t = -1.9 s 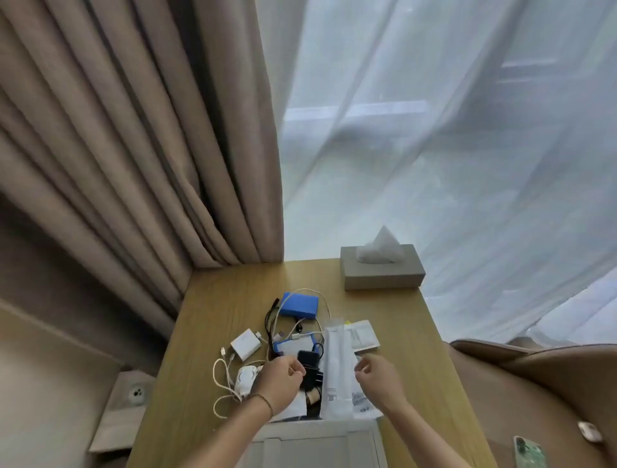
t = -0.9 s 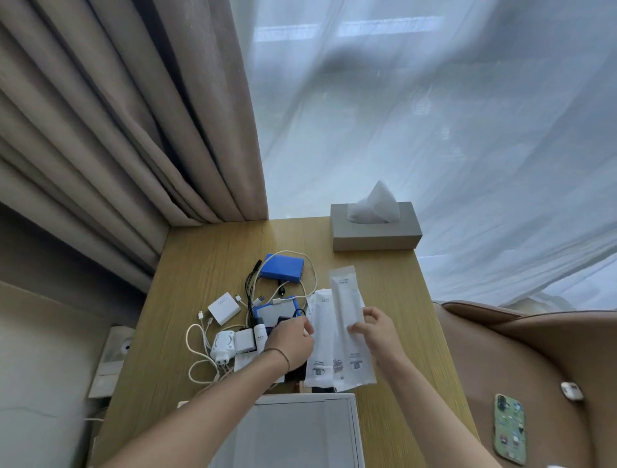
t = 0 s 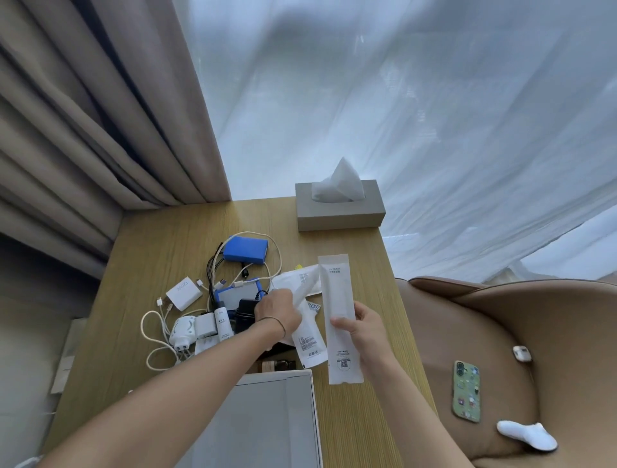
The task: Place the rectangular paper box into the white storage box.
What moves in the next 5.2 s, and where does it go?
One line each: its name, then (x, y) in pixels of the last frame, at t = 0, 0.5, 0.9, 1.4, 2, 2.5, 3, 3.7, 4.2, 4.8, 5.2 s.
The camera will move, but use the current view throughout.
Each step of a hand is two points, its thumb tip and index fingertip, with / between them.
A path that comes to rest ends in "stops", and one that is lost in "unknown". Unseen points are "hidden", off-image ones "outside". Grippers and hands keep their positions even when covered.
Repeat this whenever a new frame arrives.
long white paper packet: (340, 319) (326, 328) (269, 381) (237, 455) (242, 450) (249, 455) (238, 445) stops
long white paper packet: (298, 299) (262, 303) (184, 366) (112, 449) (105, 465) (187, 467) (257, 456) (283, 445) (279, 439) stops
long white paper packet: (306, 333) (306, 333) (306, 333) (306, 333) (306, 333) (306, 333) (306, 333) (306, 333) (306, 333) (298, 316) (316, 297)
left hand: (293, 309)/(290, 304) (263, 292)/(267, 305) (180, 360)/(191, 365) (106, 440)/(117, 438) (97, 457)/(103, 462) outside/(184, 452) (254, 450)/(253, 444) (280, 443)/(261, 442) (256, 423)/(259, 424) (231, 356)/(239, 361) (250, 326)/(259, 328)
right hand: (331, 322)/(330, 308) (309, 316)/(308, 309) (251, 379)/(247, 368) (211, 461)/(218, 441) (222, 448)/(227, 460) (231, 440)/(252, 448) (284, 428)/(289, 438) (292, 424)/(291, 434) (303, 340)/(299, 346) (292, 321)/(302, 291) (307, 293)/(309, 293)

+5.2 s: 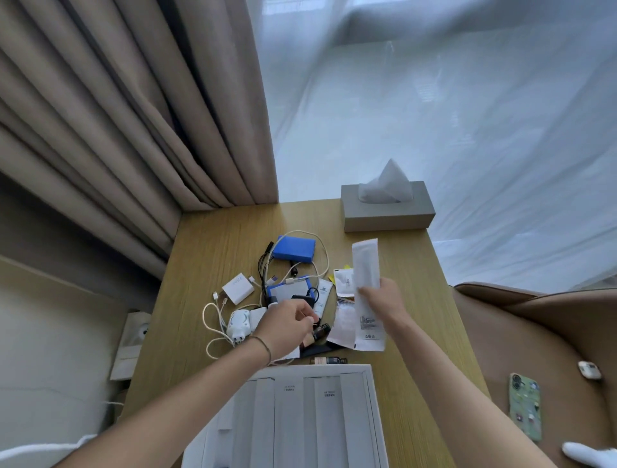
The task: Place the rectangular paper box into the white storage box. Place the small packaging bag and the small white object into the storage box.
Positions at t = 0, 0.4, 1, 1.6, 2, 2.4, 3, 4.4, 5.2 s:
long white paper packet: (368, 295) (408, 303) (418, 325) (375, 347) (310, 412) (301, 450) (306, 444) (315, 459) (315, 459)
small white sachet: (344, 283) (344, 283) (365, 279) (327, 272) (250, 330) (219, 366) (225, 423) (328, 410) (326, 415)
left hand: (309, 318)/(317, 321) (349, 286)/(355, 282) (361, 285)/(362, 256) (334, 270)/(331, 274) (253, 329)/(256, 324) (219, 366)/(219, 365) (220, 425)/(225, 418) (322, 401)/(319, 385) (288, 329)/(296, 329)
right hand: (360, 290)/(361, 290) (406, 287)/(399, 291) (415, 306)/(409, 312) (364, 329)/(361, 326) (307, 404)/(300, 392) (296, 445)/(295, 442) (314, 436)/(318, 440) (335, 399)/(337, 413) (359, 323)/(361, 320)

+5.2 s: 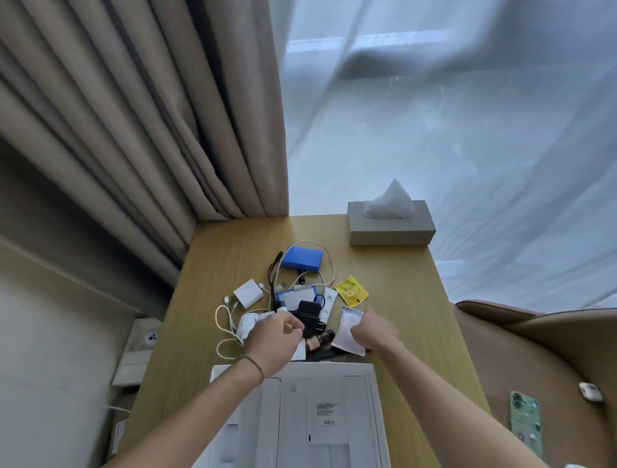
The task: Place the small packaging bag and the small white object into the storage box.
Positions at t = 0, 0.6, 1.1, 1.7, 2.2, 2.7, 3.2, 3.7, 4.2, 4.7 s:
translucent pouch with striped edge: (350, 331) (355, 328) (342, 313) (344, 323) (314, 377) (290, 422) (289, 415) (294, 410) stops
white paper sachet: (297, 350) (297, 350) (287, 347) (287, 328) (256, 321) (226, 353) (240, 410) (292, 454) outside outside
left hand: (297, 328)/(304, 328) (264, 335)/(275, 333) (282, 364)/(281, 333) (267, 331)/(285, 319) (250, 325)/(238, 332) (225, 360)/(224, 357) (236, 416)/(236, 400) (278, 457)/(287, 425) outside/(295, 433) (283, 408)/(287, 399)
right hand: (362, 328)/(364, 326) (350, 321)/(359, 310) (335, 312)/(339, 306) (335, 318)/(338, 308) (311, 377)/(308, 356) (288, 422)/(300, 419) (290, 407)/(304, 419) (318, 398)/(321, 411) (328, 406)/(320, 413) (307, 345)/(297, 350)

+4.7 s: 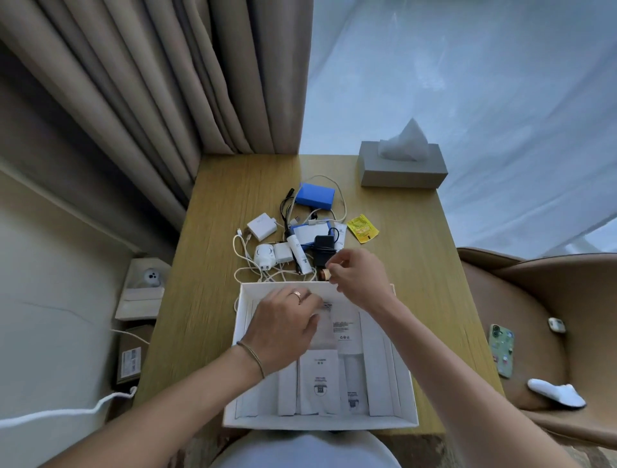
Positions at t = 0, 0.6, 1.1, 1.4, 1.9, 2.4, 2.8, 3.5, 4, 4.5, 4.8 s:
white tube with black cap: (298, 253) (295, 244) (298, 237) (306, 238) (326, 259) (348, 344) (345, 375) stops
round white plug adapter: (265, 256) (265, 256) (268, 257) (273, 261) (272, 246) (292, 263) (307, 317) (297, 349) (288, 358) (272, 383) (275, 397)
left hand: (315, 314)/(318, 308) (253, 256)/(258, 255) (258, 249)/(263, 243) (268, 276)/(273, 247) (275, 263)/(272, 232) (314, 286)/(296, 260) (330, 334)/(313, 323) (296, 334)/(300, 336) (270, 326)/(276, 326) (229, 312)/(237, 310) (223, 308)/(231, 309)
right hand: (334, 263)/(325, 268) (299, 252)/(300, 243) (294, 245)/(301, 228) (296, 244)/(300, 231) (317, 252)/(319, 254) (340, 330)/(342, 323) (350, 362)/(339, 353) (297, 372)/(300, 341) (283, 349)/(281, 350) (252, 374)/(275, 368) (249, 389)/(277, 385)

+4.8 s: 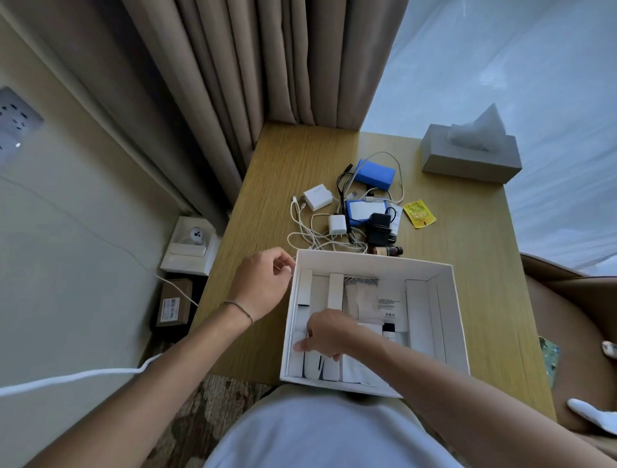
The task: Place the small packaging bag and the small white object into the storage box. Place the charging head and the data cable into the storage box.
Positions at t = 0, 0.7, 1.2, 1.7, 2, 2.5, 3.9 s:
small white charger cube: (337, 225) (337, 225) (340, 222) (328, 207) (299, 206) (275, 226) (280, 267)
large white square charger: (318, 197) (318, 197) (318, 197) (318, 197) (317, 196) (309, 200) (320, 306)
left hand: (286, 263)/(294, 265) (319, 214)/(328, 216) (341, 222)/(333, 213) (333, 206)/(329, 205) (301, 203)/(303, 207) (274, 218)/(279, 218) (298, 275)/(289, 269)
right hand: (295, 346)/(321, 347) (358, 221)/(357, 232) (374, 210)/(369, 217) (360, 197)/(355, 202) (330, 193)/(327, 183) (307, 207)/(317, 190) (310, 303)/(319, 286)

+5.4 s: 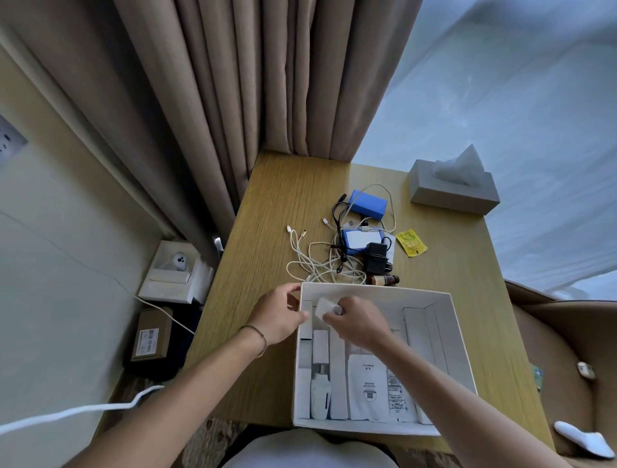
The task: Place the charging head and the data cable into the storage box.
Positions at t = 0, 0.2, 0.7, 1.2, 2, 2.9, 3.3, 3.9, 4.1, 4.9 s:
small brown bottle: (384, 280) (384, 280) (384, 280) hidden hidden (434, 260) (445, 266) (441, 263) (444, 261) (424, 295)
small brown bottle: (391, 300) (391, 300) (391, 300) (391, 300) (391, 300) (391, 300) (391, 300) (376, 299) (380, 297) (374, 265)
left hand: (311, 311)/(304, 282) (310, 309)/(302, 280) (306, 308)/(301, 281) (309, 282)/(313, 267) (351, 258)/(357, 258) (396, 281)/(406, 290) (416, 298)/(409, 297) (401, 306)/(387, 305) (408, 293)/(401, 298) (374, 266)/(388, 261)
right hand: (326, 316)/(338, 326) (320, 306)/(330, 319) (317, 308)/(329, 317) (358, 283)/(363, 293) (383, 270)/(378, 270) (430, 251)/(425, 257) (441, 257)/(435, 262) (437, 255)/(430, 261) (441, 250)/(433, 263) (419, 287)/(417, 289)

